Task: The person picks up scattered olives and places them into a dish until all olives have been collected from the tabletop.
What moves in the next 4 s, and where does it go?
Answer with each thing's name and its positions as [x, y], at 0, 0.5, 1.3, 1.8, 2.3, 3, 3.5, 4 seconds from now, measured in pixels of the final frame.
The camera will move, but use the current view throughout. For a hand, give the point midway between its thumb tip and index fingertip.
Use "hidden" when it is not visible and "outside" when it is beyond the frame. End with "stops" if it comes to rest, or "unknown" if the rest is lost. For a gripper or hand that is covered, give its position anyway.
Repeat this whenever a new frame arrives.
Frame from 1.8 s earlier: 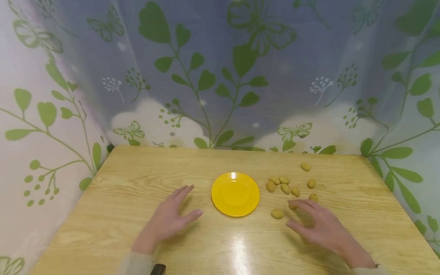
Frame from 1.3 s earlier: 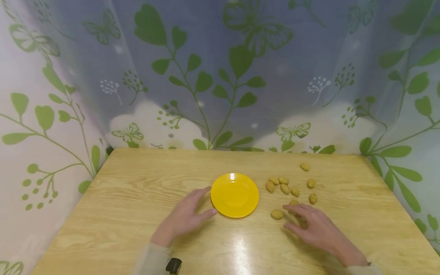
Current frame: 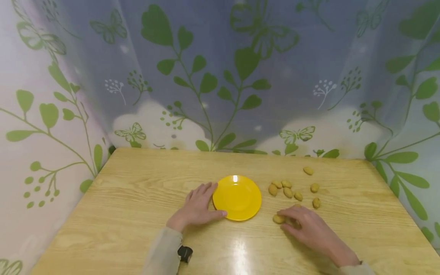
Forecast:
yellow-green olive: [278, 219] [279, 219] [276, 218] [269, 211] [260, 205] [248, 199] [240, 199] [233, 197]
right hand: [276, 216] [275, 217] [273, 216] [266, 210] [258, 203] [247, 198] [239, 197] [232, 195]

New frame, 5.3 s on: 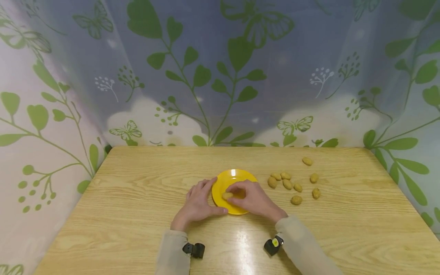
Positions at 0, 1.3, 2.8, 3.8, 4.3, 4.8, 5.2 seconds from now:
right hand: [226, 194] [240, 190] [283, 188] [291, 195] [290, 198] [290, 196] [284, 194]

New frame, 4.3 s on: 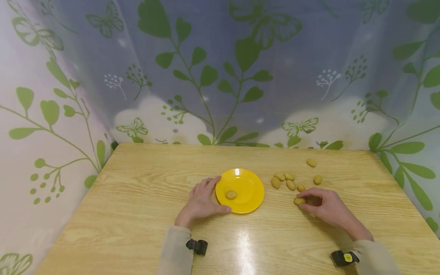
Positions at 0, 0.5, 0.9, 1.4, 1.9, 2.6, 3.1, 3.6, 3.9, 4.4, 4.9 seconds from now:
yellow-green olive: [299, 201] [298, 200] [293, 197] [282, 196] [268, 194] [253, 194] [245, 196] [240, 198] stops
right hand: [294, 198] [294, 196] [287, 194] [278, 194] [264, 193] [251, 194] [242, 195] [238, 196] [238, 197] [238, 198] [242, 195]

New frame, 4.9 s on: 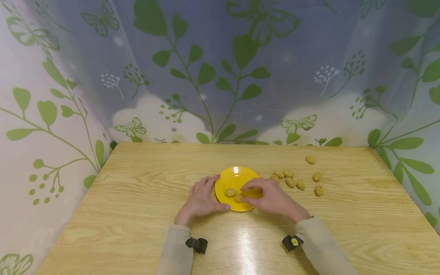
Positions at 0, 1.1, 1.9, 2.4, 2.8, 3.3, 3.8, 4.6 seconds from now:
right hand: [241, 193] [269, 188] [293, 186] [302, 187] [307, 187] stops

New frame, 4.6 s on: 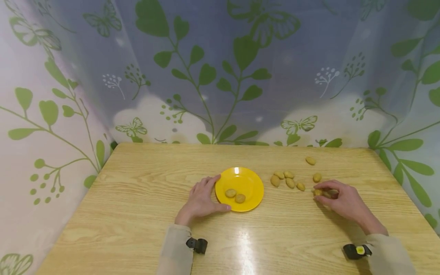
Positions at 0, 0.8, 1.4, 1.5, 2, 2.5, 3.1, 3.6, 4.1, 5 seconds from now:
yellow-green olive: [318, 192] [309, 192] [297, 192] [294, 192] [283, 193] [275, 194] [263, 195] [253, 194] [251, 196] [249, 197]
right hand: [309, 190] [302, 189] [290, 190] [288, 190] [278, 190] [270, 192] [260, 194] [249, 193] [246, 195] [250, 194]

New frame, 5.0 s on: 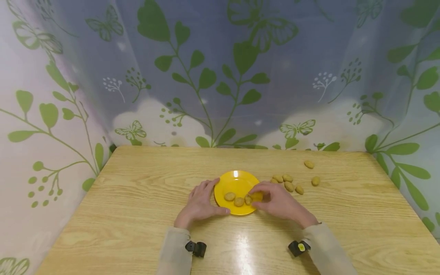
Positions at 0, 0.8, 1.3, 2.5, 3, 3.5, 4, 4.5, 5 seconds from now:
yellow-green olive: [299, 189] [299, 189] [299, 189] [299, 189] [299, 189] [299, 190] [300, 193] [296, 193] [288, 193]
right hand: [248, 197] [267, 190] [280, 188] [297, 187] [296, 188] [295, 189] [294, 190] [292, 190] [283, 191]

